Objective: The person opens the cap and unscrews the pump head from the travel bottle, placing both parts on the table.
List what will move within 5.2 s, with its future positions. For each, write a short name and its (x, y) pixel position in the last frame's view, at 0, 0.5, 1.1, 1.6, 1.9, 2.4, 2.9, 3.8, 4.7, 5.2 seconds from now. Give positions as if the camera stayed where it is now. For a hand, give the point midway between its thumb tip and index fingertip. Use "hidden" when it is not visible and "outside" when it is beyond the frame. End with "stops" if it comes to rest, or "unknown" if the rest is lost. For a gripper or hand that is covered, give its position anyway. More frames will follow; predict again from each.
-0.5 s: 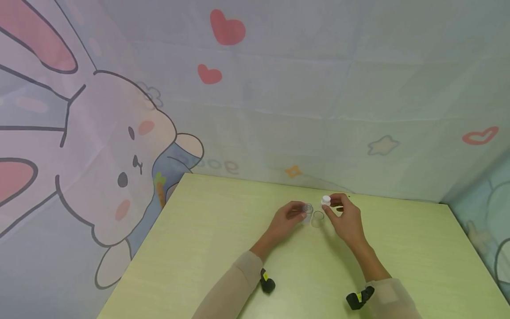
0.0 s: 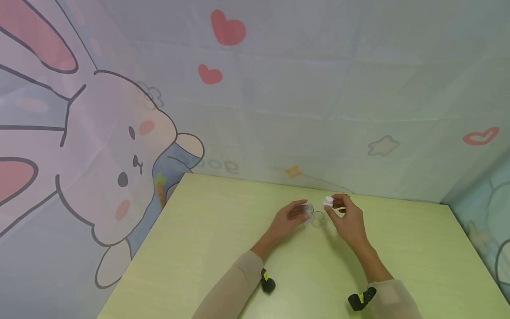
white pump head: (328, 202) (329, 203) (331, 205) (333, 206) (333, 207) (333, 209) (332, 211) (330, 217) stops
right hand: (322, 199) (323, 200) (325, 201) (326, 202) (326, 203) (326, 205) (326, 207) (324, 212) stops

